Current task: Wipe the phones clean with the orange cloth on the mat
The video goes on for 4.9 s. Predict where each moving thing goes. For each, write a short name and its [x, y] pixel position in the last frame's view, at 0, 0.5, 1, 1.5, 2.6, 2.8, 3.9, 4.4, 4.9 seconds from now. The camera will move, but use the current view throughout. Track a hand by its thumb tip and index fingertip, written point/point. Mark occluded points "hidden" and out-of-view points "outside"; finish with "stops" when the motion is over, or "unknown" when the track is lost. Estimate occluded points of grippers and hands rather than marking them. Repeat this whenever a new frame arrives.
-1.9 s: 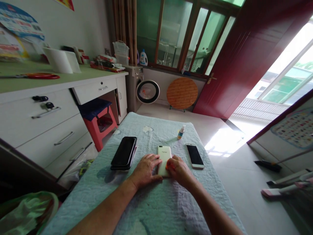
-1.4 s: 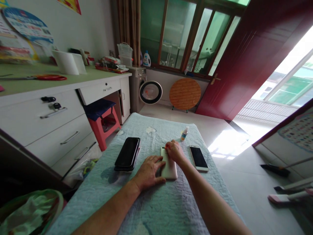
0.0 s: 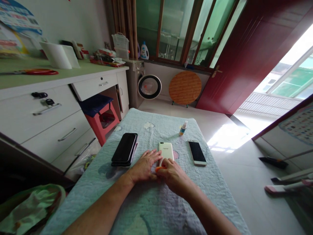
orange cloth: [159, 169] [168, 170] [173, 170] [168, 160] [166, 164] [168, 158] [175, 168] [178, 155] [181, 154]
left hand: [161, 181]/[165, 158] [159, 170]/[164, 158] [159, 168]/[164, 158] [163, 174]/[163, 158] [163, 172]/[162, 152] [164, 177]/[163, 154] [165, 175]/[162, 154] [161, 174]/[162, 155] [164, 169]/[160, 155]
right hand: [158, 177]/[159, 180] [166, 173]/[167, 179] [174, 172]/[174, 178] [168, 164]/[166, 167] [165, 169]/[163, 174] [167, 162]/[165, 165] [177, 167]/[173, 168] [177, 157]/[175, 157] [171, 161]/[170, 164]

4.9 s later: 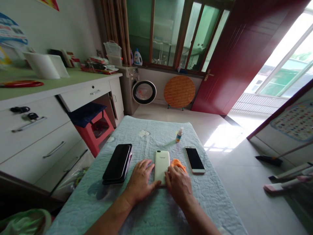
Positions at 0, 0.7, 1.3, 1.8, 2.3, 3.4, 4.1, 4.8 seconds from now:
white-backed smartphone: [162, 168] [161, 166] [161, 166] [169, 168] [158, 171] [161, 173] [192, 158] [194, 157]
left hand: [161, 181]/[156, 166] [165, 184]/[157, 167] [160, 179]/[157, 168] [145, 167]/[149, 157] [146, 158]/[147, 156] [150, 161]/[154, 157] [150, 161]/[152, 157] [154, 166]/[154, 159]
right hand: [168, 172]/[167, 175] [168, 169]/[169, 161] [166, 173]/[167, 161] [176, 175]/[172, 162] [161, 182]/[157, 179] [156, 182]/[164, 165] [190, 165]/[196, 152] [192, 162]/[198, 152]

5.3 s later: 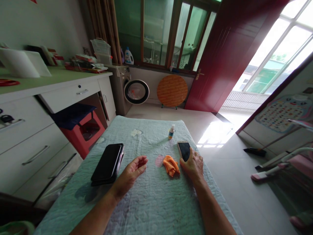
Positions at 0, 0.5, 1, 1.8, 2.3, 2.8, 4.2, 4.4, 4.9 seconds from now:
orange cloth: [171, 166] [171, 166] [166, 162] [166, 163] [166, 163] [166, 162] stops
black smartphone: [108, 163] [108, 163] [106, 160] [112, 158] [118, 153] [143, 174] [152, 171] stops
left hand: [147, 165]/[147, 157] [147, 167]/[148, 159] [128, 157]/[127, 147] [115, 163]/[106, 155] [116, 158]/[116, 148] [152, 184]/[142, 163] [150, 167]/[151, 160] [149, 166]/[147, 155] [147, 189]/[145, 176]
right hand: [183, 158]/[190, 149] [172, 162]/[173, 154] [166, 167]/[164, 164] [166, 167]/[164, 164] [166, 166]/[165, 164] [167, 166]/[164, 164] [167, 166]/[164, 165] [168, 166]/[164, 166] [165, 166]/[162, 165]

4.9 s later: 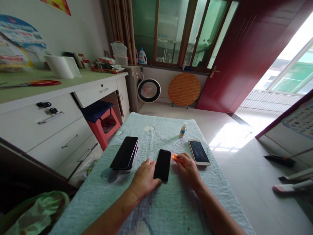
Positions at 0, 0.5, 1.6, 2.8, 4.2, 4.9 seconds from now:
orange cloth: [175, 157] [168, 156] [170, 157] [168, 159] [165, 160] [158, 164]
left hand: [159, 180]/[157, 168] [167, 179]/[160, 164] [167, 178]/[162, 162] [166, 177]/[162, 162] [166, 176]/[161, 164] [166, 176]/[157, 155]
right hand: [176, 161]/[174, 160] [171, 158]/[167, 159] [172, 160]/[168, 159] [169, 160]/[165, 162] [167, 161]/[163, 164] [160, 164]/[158, 168]

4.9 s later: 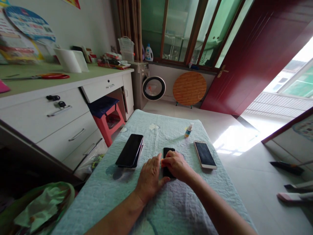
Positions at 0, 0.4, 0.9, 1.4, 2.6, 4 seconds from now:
orange cloth: [163, 164] [165, 174] [167, 176] [179, 177] [174, 150] [165, 149]
left hand: [171, 177]/[163, 155] [170, 179]/[169, 165] [162, 178]/[169, 165] [167, 178]/[169, 166] stops
right hand: [165, 164]/[163, 168] [169, 175]/[167, 181] [168, 175]/[165, 180] [183, 177]/[178, 182] [173, 150]/[171, 151] [166, 147]/[163, 149]

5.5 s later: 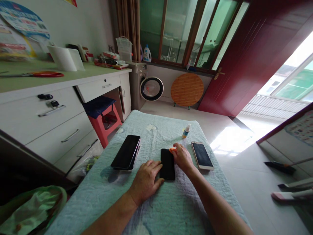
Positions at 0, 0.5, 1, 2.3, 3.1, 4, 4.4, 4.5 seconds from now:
orange cloth: [173, 151] [174, 165] [180, 179] [176, 162] [181, 175] [179, 167] [181, 177] [182, 180]
right hand: [172, 149]/[172, 149] [175, 165]/[175, 169] [177, 179]/[174, 179] [178, 162]/[174, 164] [178, 173]/[174, 174] [178, 165]/[174, 165] [181, 175]/[176, 179] [181, 178]/[176, 182]

